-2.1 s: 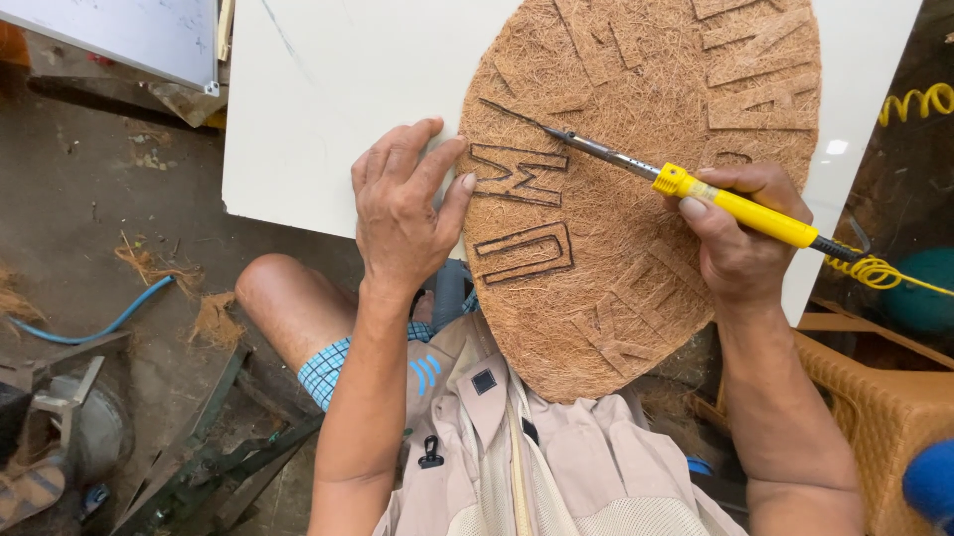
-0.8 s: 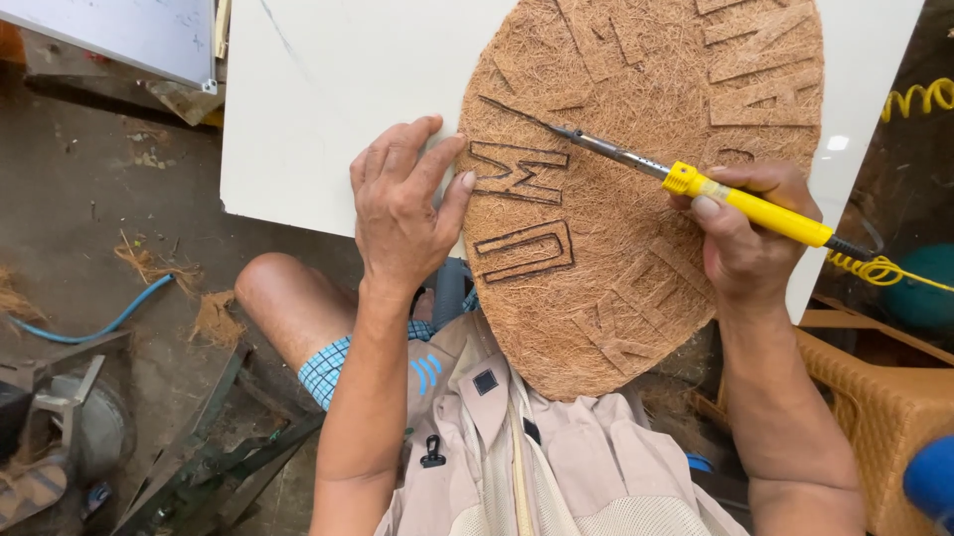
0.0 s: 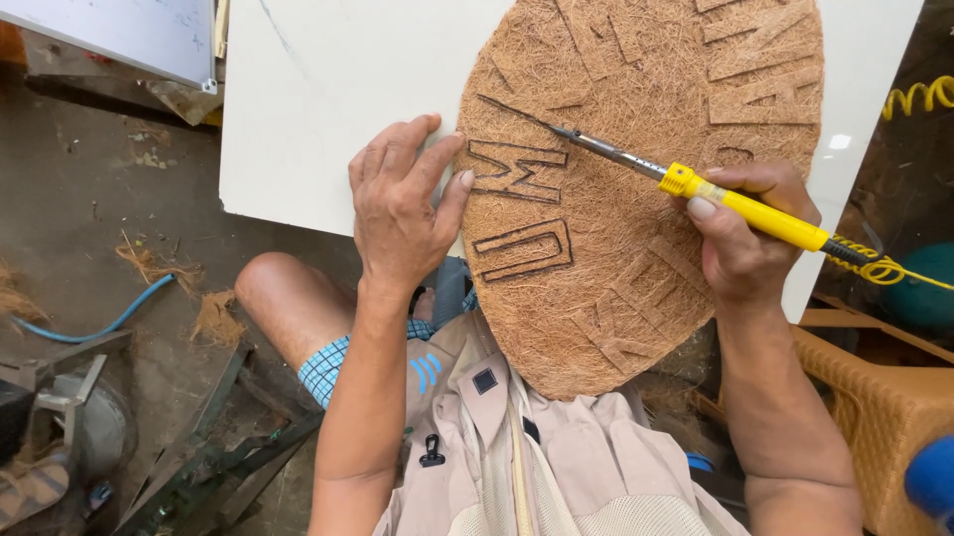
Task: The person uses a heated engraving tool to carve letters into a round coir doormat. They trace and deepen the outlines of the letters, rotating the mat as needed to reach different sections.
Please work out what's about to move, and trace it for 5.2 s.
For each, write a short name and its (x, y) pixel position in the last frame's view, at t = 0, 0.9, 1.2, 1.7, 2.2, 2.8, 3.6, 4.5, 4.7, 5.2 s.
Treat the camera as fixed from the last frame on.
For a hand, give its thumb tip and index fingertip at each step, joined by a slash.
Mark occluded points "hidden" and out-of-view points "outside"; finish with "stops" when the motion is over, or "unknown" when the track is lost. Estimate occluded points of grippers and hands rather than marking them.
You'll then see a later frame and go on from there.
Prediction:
yellow soldering iron: (681, 182) (685, 181) (685, 182) (687, 184) (689, 184) (691, 185) (696, 187) (700, 185) (700, 186) (735, 184)
right hand: (699, 198)/(717, 180) (703, 198)/(721, 180) (703, 199)/(722, 180) (704, 201)/(725, 181) (708, 202)/(727, 182) (710, 201)/(727, 184) (718, 206)/(733, 186) (720, 205)/(734, 187) (721, 204)/(736, 185) (763, 202)/(771, 181)

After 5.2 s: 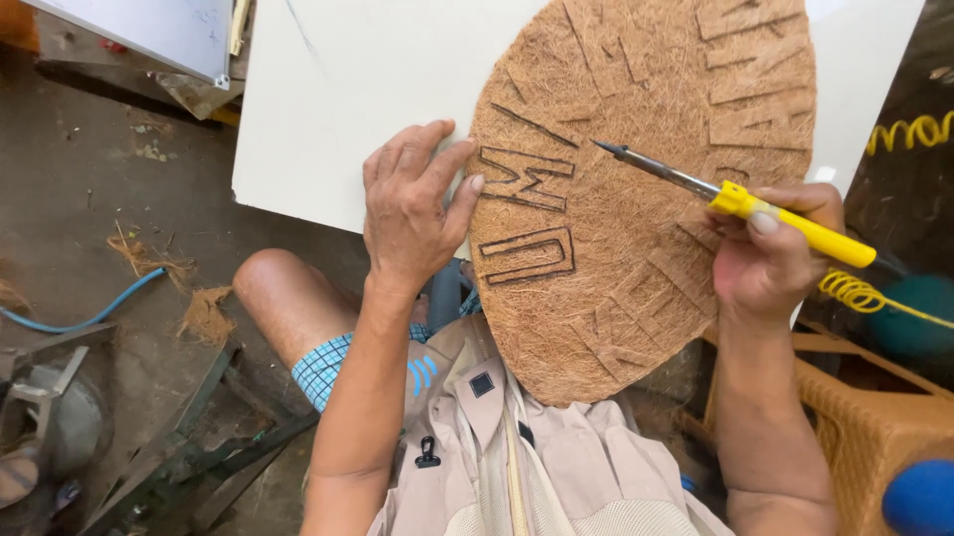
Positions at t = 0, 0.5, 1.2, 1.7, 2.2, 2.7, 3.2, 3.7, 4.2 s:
yellow soldering iron: (733, 201) (886, 179) (833, 130) (684, 154) (516, 5) outside stops
round coir mat with letters: (639, 185) (639, 185) (591, 185) (518, 200) (456, 214) stops
left hand: (478, 175)/(471, 147) (428, 252)/(401, 223) (460, 310)/(427, 241) (371, 289)/(342, 211) (238, 231)/(206, 180) (315, 107)/(261, 51) (327, 102)/(262, 49) (318, 104)/(272, 65) (321, 105)/(280, 67)
right hand: (759, 219)/(767, 200) (901, 209)/(913, 193) (867, 149)/(862, 120) (720, 157)/(707, 129) (541, 1)/outside outside stops

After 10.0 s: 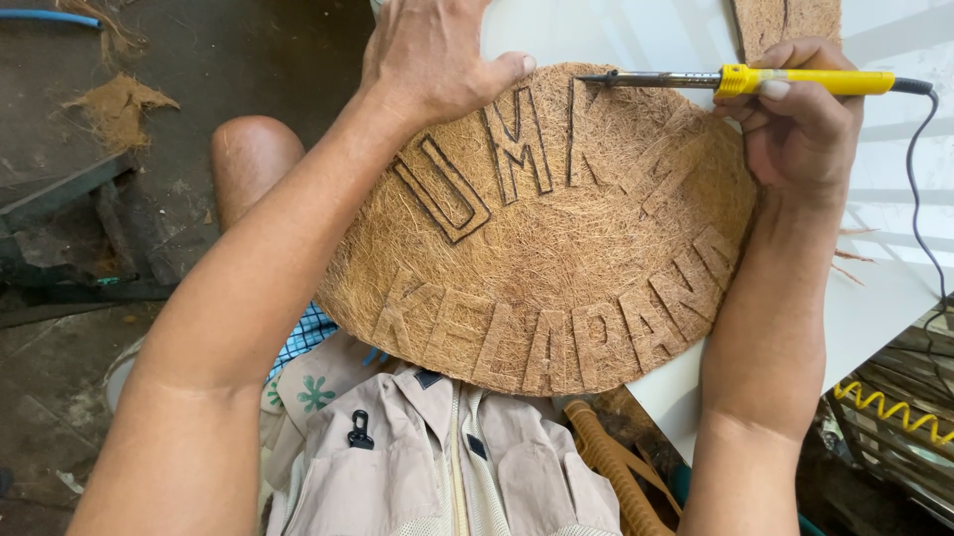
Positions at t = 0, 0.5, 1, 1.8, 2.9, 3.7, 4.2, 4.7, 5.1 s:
yellow soldering iron: (736, 80) (738, 82) (750, 82) (716, 178) (639, 207) (638, 206) (630, 207) stops
right hand: (767, 89)/(769, 65) (768, 90)/(766, 66) (778, 90)/(773, 67) (722, 195)/(740, 178) (642, 231)/(662, 216) (639, 231)/(661, 216) (628, 229)/(654, 221) (620, 229)/(649, 217) (618, 231)/(644, 221)

